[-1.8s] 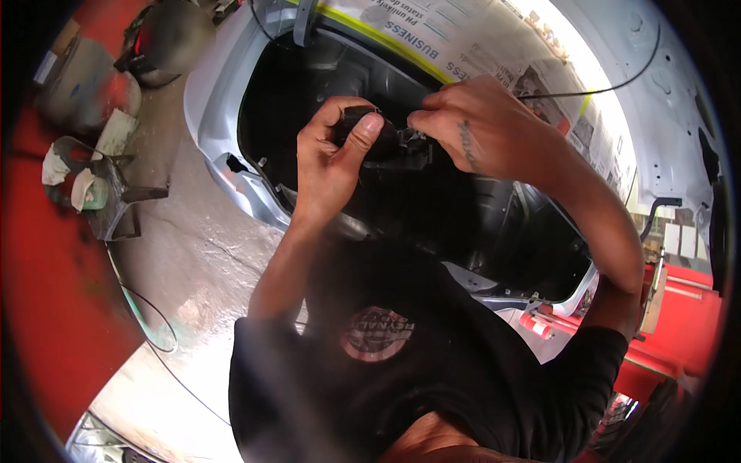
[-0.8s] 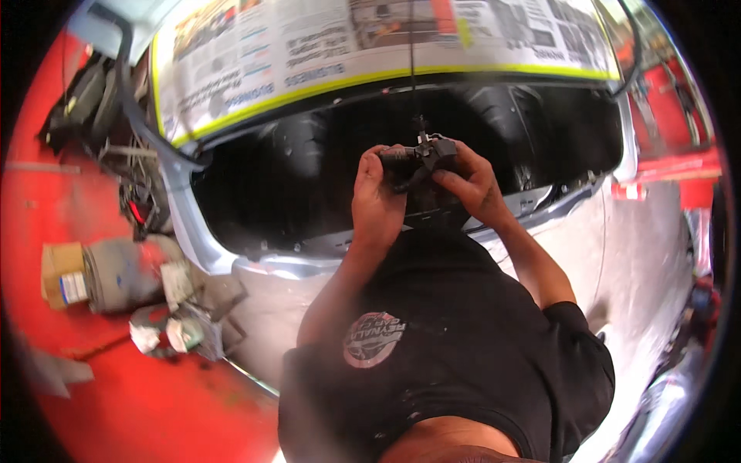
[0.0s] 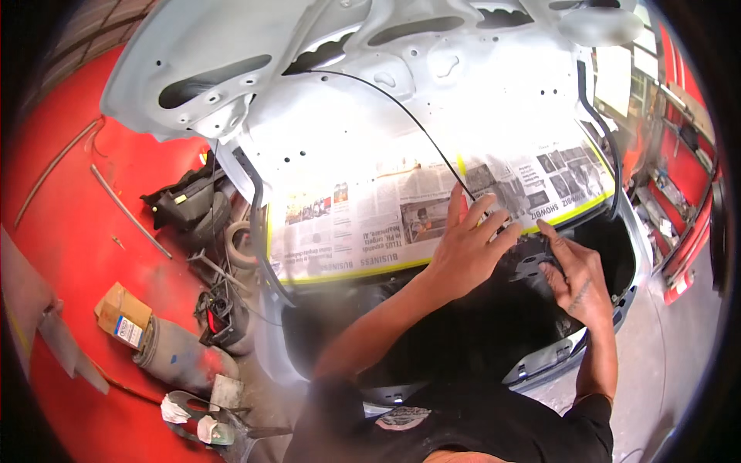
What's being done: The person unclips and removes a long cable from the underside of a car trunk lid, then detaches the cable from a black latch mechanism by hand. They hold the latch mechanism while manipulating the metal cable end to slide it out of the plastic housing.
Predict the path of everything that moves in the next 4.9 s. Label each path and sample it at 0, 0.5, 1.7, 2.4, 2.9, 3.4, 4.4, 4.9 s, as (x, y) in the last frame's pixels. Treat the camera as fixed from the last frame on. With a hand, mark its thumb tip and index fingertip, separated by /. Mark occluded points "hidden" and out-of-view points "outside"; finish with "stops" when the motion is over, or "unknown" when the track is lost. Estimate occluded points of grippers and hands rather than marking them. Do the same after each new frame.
black trunk latch mechanism: (530, 257) (550, 142) outside outside outside outside outside outside
long black latch cable: (405, 110) (414, 82) (358, 24) (358, 19) (355, 13) (346, 6) (312, 11) (297, 9)
left hand: (504, 244)/(515, 228) (428, 95)/(434, 82) (333, 75)/(319, 56) (343, 73)/(328, 53) (333, 72)/(321, 57) (336, 55)/(330, 56) (336, 46)/(339, 54) (334, 44)/(344, 44)
right hand: (549, 267)/(546, 222) (575, 139)/(564, 99) outside outside outside outside outside outside

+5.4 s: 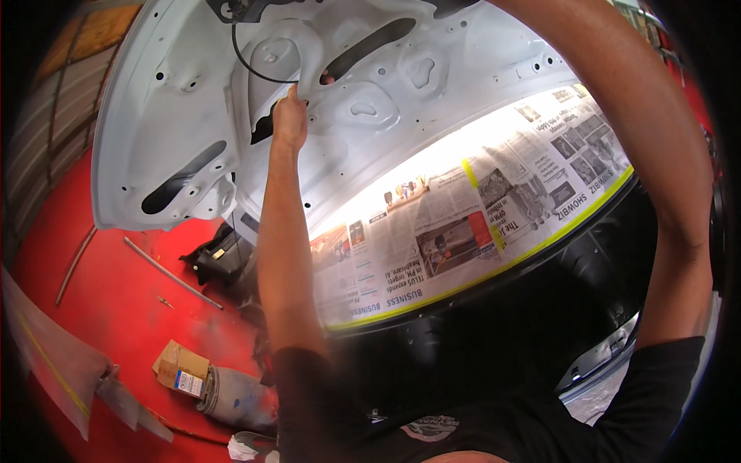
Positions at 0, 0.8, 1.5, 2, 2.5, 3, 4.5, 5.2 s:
black trunk latch mechanism: (251, 7) (250, 8) (252, 11) outside hidden hidden (437, 238) (430, 248)
long black latch cable: (248, 67) (253, 62) (261, 61) (294, 53) hidden hidden (370, 171) (370, 171)
left hand: (292, 88)/(311, 79) (303, 84)/(319, 75) (297, 82)/(314, 86) (299, 86)/(313, 101) (315, 157)/(296, 141) (425, 305)/(415, 307) (424, 324)/(424, 315) (434, 316)/(433, 307)

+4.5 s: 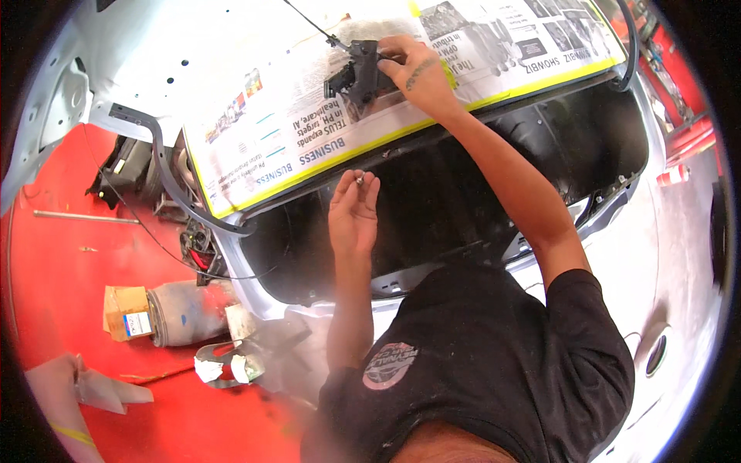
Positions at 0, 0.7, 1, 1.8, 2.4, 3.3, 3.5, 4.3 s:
black trunk latch mechanism: (360, 74) (351, 86) (360, 97) (369, 99) stops
metal T-handle socket wrench: hidden hidden hidden hidden (565, 195) hidden hidden (484, 213)
small metal bolt: (359, 181) (372, 170) (371, 174) (370, 184) hidden hidden hidden hidden
left hand: (350, 186)/(349, 174) (362, 175)/(360, 163) (350, 175)/(356, 164) (367, 185)/(370, 182) (439, 255)/(441, 256) (506, 192)/(509, 192) (498, 203)/(500, 209) (423, 136)/(430, 130)
right hand: (382, 63)/(383, 43) (379, 76)/(373, 57) (382, 87)/(375, 70) (540, 139)/(539, 127) (553, 198)/(562, 191) (537, 201)/(524, 220) (533, 205)/(513, 221) (518, 269)/(511, 256)

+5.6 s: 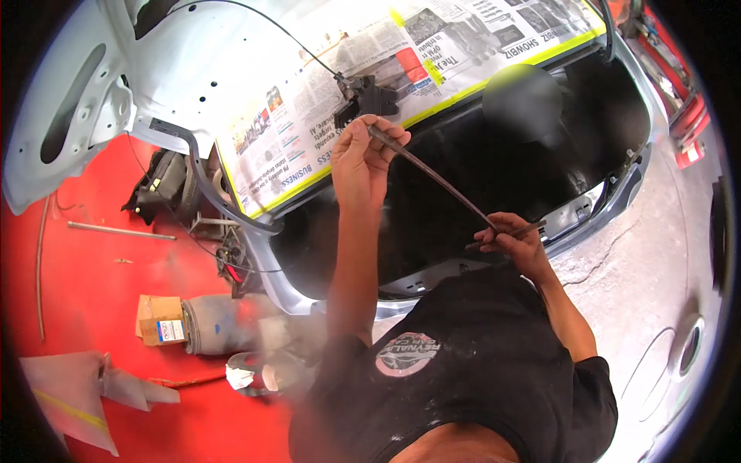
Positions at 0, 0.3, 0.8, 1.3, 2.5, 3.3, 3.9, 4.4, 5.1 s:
black trunk latch mechanism: (367, 100) (367, 100) (366, 102) (373, 105) (371, 106) (371, 103) (369, 104) (365, 113) (371, 115)
metal T-handle socket wrench: (440, 181) (444, 170) (456, 144) (458, 134) (469, 130) (464, 133) (460, 133) stops
small metal bolt: (368, 126) (374, 118) (381, 87) (384, 79) (407, 67) (402, 76) (398, 77) (397, 76) (391, 78)
left hand: (355, 124)/(375, 120) (361, 120)/(382, 111) (372, 119)/(339, 107) (371, 114)/(357, 110) (370, 100)/(350, 99) (371, 103)/(353, 99) (371, 100)/(356, 93) (364, 129)/(345, 109) (373, 128)/(350, 111)
right hand: (501, 234)/(490, 219) (498, 220)/(489, 206) (512, 201)/(503, 186) (518, 190)/(507, 176) (517, 199)/(507, 183) (515, 192)/(505, 177) (509, 188)/(498, 176) stops

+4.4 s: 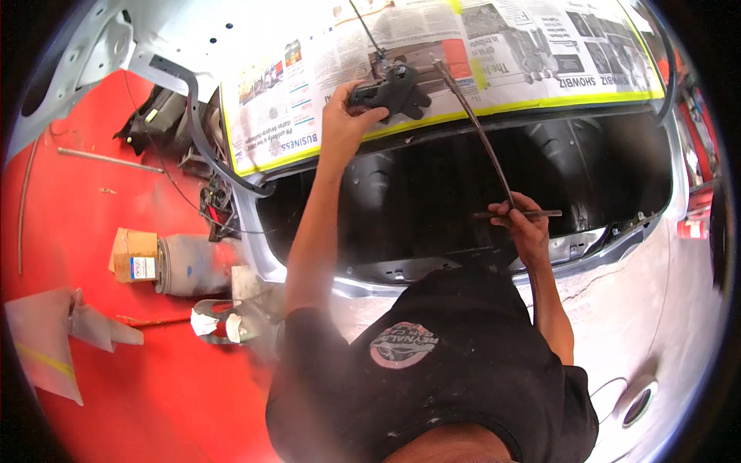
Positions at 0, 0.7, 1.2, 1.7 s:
black trunk latch mechanism: (391, 95) (398, 98) (389, 94) (359, 100)
left hand: (385, 111)/(370, 83) (396, 112)/(374, 87) (401, 115)/(356, 86) (368, 120)/(333, 108)

